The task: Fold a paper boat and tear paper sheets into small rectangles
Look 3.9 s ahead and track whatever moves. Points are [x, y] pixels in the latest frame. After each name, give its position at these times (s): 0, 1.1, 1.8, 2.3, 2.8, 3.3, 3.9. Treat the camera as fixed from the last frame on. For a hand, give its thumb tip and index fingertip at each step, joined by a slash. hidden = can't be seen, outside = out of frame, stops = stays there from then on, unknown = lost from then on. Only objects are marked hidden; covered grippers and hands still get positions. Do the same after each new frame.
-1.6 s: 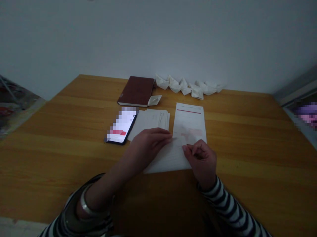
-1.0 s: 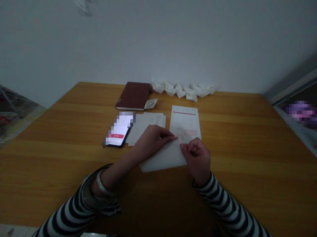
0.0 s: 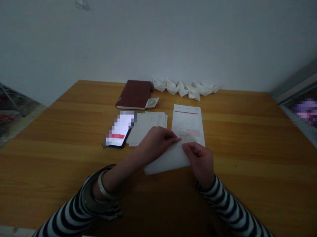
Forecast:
white lined paper sheet: [170, 158] [168, 154] [166, 145] [167, 146] [167, 143] [178, 148] [185, 140]
left hand: [179, 139]/[177, 143] [177, 131]/[175, 137] [172, 125]/[170, 130] [171, 124]/[170, 128] [171, 123]/[169, 128] [180, 136]/[182, 134] [173, 130]/[174, 121]
right hand: [183, 145]/[181, 150] [179, 148]/[178, 151] [185, 142]/[181, 143] [186, 143]/[181, 144] [184, 144]/[181, 143] [189, 142]/[186, 142] [205, 137]/[203, 137]

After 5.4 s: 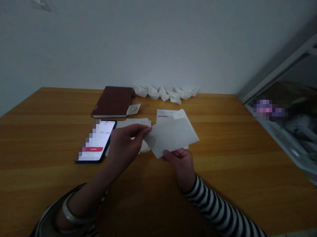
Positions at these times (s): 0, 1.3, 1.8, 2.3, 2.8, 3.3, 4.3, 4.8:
white lined paper sheet: [171, 136] [166, 130] [161, 130] [165, 153] [125, 161] [156, 144] [157, 156] [156, 159]
left hand: [150, 130]/[151, 132] [155, 141]/[151, 148] [155, 147]/[154, 154] [158, 150]/[165, 142] [166, 151]/[168, 153] [128, 119]/[133, 122] [144, 166]/[155, 163] [143, 169]/[152, 166]
right hand: [164, 151]/[164, 153] [175, 143]/[177, 141] [179, 142]/[180, 133] [177, 150]/[176, 150] [180, 155]/[178, 161] [185, 147]/[185, 152] [164, 165]/[155, 161] [161, 167]/[156, 165]

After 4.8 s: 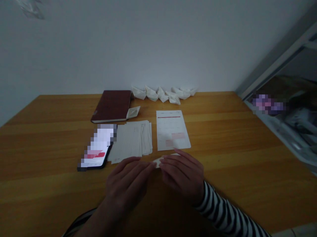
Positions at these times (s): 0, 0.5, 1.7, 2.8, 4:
white lined paper sheet: [158, 162] [149, 141] hidden [121, 140] hidden
left hand: [146, 173]/[155, 169] [107, 160]/[115, 153] unknown
right hand: [164, 170]/[159, 168] [192, 145]/[188, 144] [192, 147]/[190, 145] [192, 145]/[189, 141] [188, 143]/[185, 142]

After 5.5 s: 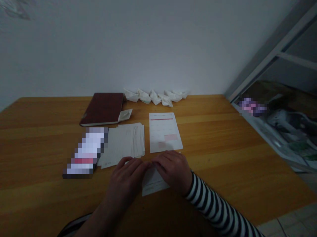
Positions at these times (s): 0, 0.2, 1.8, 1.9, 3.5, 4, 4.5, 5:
white lined paper sheet: [155, 180] [153, 181] [142, 154] [143, 157] [122, 139] [150, 173] [150, 184] [149, 175]
left hand: [143, 167]/[150, 167] [144, 167]/[149, 167] [115, 166]/[123, 165] [115, 166]/[123, 165] [104, 164]/[103, 160] [141, 172]/[146, 161] [139, 172]/[149, 170] unknown
right hand: [155, 163]/[154, 164] [156, 164]/[155, 166] [167, 157]/[163, 152] [163, 160]/[158, 156] [172, 153]/[168, 141] [153, 167]/[152, 168] [152, 168]/[150, 169] [170, 149]/[167, 142]

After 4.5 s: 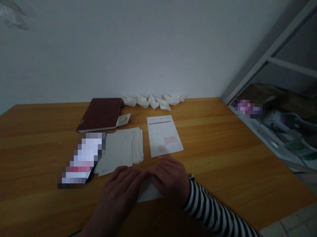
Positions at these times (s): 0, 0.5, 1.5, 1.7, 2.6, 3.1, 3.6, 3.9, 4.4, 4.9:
white lined paper sheet: [149, 190] [148, 181] [147, 164] [147, 165] [141, 174] [153, 189] [157, 193] [156, 193] [155, 195] [148, 202]
right hand: [151, 174]/[149, 175] [169, 153]/[166, 147] [148, 176]/[149, 152] [149, 179]/[149, 151] [163, 171]/[154, 147] [167, 156]/[162, 157] [172, 161]/[169, 154] [174, 164]/[172, 156] [177, 175]/[172, 167] [176, 181]/[174, 169]

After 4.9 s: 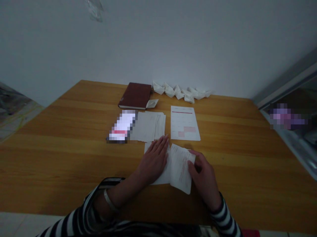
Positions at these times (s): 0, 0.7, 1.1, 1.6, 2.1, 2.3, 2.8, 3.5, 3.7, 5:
white lined paper sheet: [163, 170] [161, 168] [156, 166] [155, 166] hidden hidden hidden hidden hidden hidden
white half sheet with red writing: [182, 169] [223, 167] [156, 165] [155, 163] [148, 124] stops
white paper sheet with red stripe: [184, 122] [184, 122] [184, 122] [184, 122] [184, 122] [184, 122] [182, 123] [182, 124] [181, 123] [189, 128]
left hand: [166, 155]/[170, 142] [164, 154]/[168, 140] [140, 151]/[142, 144] [153, 157]/[153, 147] [141, 122]/[138, 109] [165, 136]/[167, 124] [168, 137]/[174, 134] [171, 139]/[175, 134] [169, 137]/[174, 134] [181, 128]/[181, 145]
right hand: [189, 161]/[189, 152] [227, 160]/[230, 153] [168, 156]/[165, 148] [167, 156]/[165, 146] [183, 138]/[185, 127] [183, 139]/[185, 129] [185, 142]/[185, 129] [187, 140]/[186, 129] [186, 139]/[186, 129] [186, 135]/[182, 142]

